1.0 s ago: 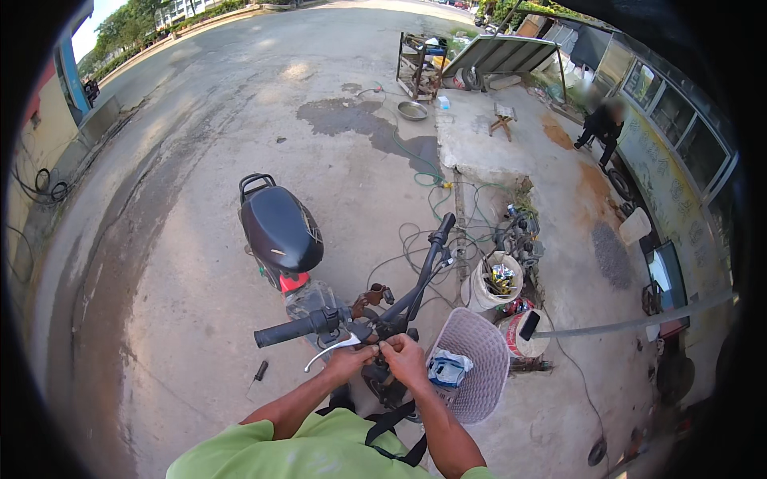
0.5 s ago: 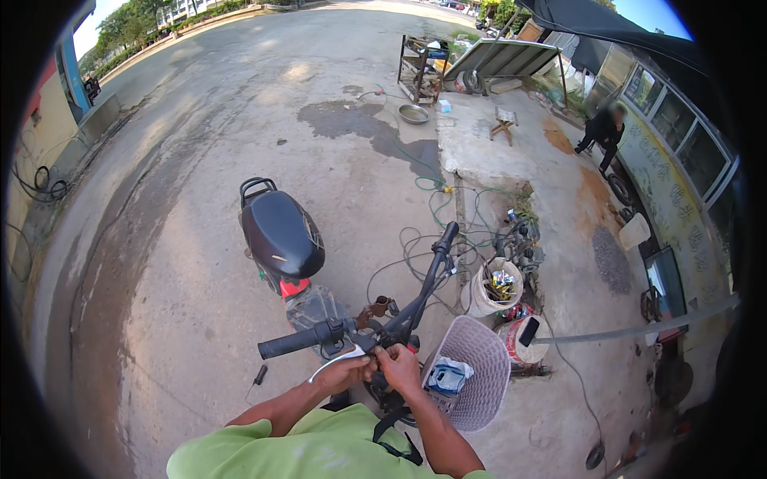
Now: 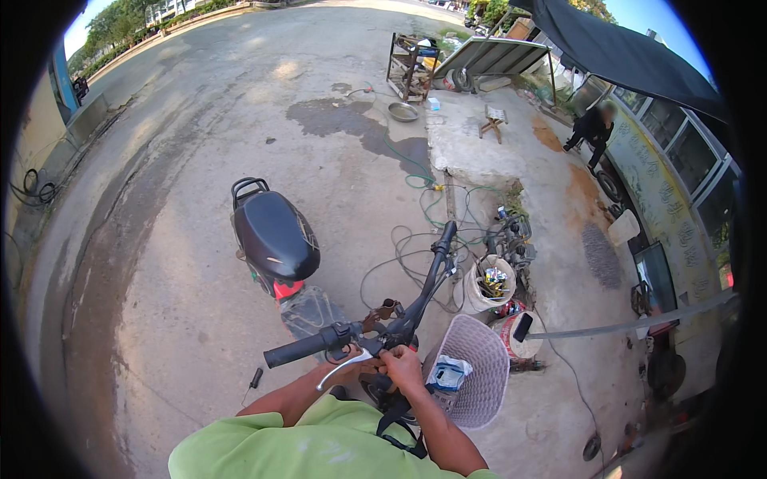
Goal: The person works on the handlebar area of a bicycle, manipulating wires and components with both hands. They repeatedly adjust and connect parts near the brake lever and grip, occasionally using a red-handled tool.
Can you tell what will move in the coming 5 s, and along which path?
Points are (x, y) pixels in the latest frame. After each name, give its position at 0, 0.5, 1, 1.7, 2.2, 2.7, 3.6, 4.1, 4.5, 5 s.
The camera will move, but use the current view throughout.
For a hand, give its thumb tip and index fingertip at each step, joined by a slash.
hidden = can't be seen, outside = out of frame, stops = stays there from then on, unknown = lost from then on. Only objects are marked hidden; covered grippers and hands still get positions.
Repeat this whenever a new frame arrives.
left hand: (374, 351)/(384, 355) (365, 345)/(377, 347) (361, 332)/(375, 333) (371, 340)/(378, 342) (381, 347)/(383, 346) (380, 348)/(378, 347) (374, 347)/(375, 348) (375, 348)/(376, 353) (368, 351)/(372, 351) (365, 338)/(374, 339)
right hand: (381, 352)/(386, 358) (382, 349)/(384, 349) (381, 354)/(389, 348) (384, 353)/(385, 349) (384, 360)/(380, 360) (385, 359)/(389, 357) (381, 353)/(389, 362) (378, 352)/(370, 358) (382, 353)/(376, 359) (381, 353)/(383, 353)

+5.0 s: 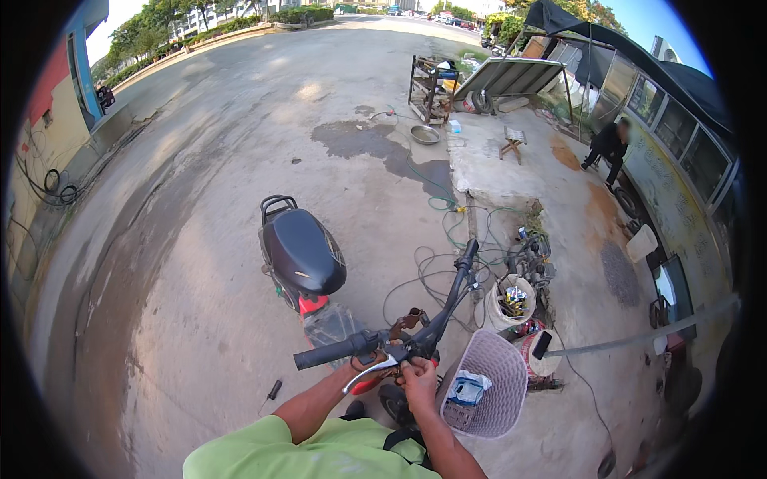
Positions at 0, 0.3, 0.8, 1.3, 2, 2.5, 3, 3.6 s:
black brake cable with end fitting: (406, 363) (410, 359) (419, 364) (421, 372) (414, 373) (413, 365) (408, 363) (406, 360)
left hand: (392, 349)/(399, 350) (388, 346)/(400, 348) (409, 375)/(415, 367) (400, 370)/(409, 365) (407, 368)/(402, 366) (405, 367)/(398, 364) (396, 372)/(396, 372) (389, 363)/(391, 357)
right hand: (406, 361)/(408, 362) (406, 364)/(413, 354) (415, 366)/(421, 361) (415, 376)/(418, 372) (404, 373)/(413, 366) (410, 365)/(413, 365) (405, 360)/(408, 365) (405, 361)/(406, 364)

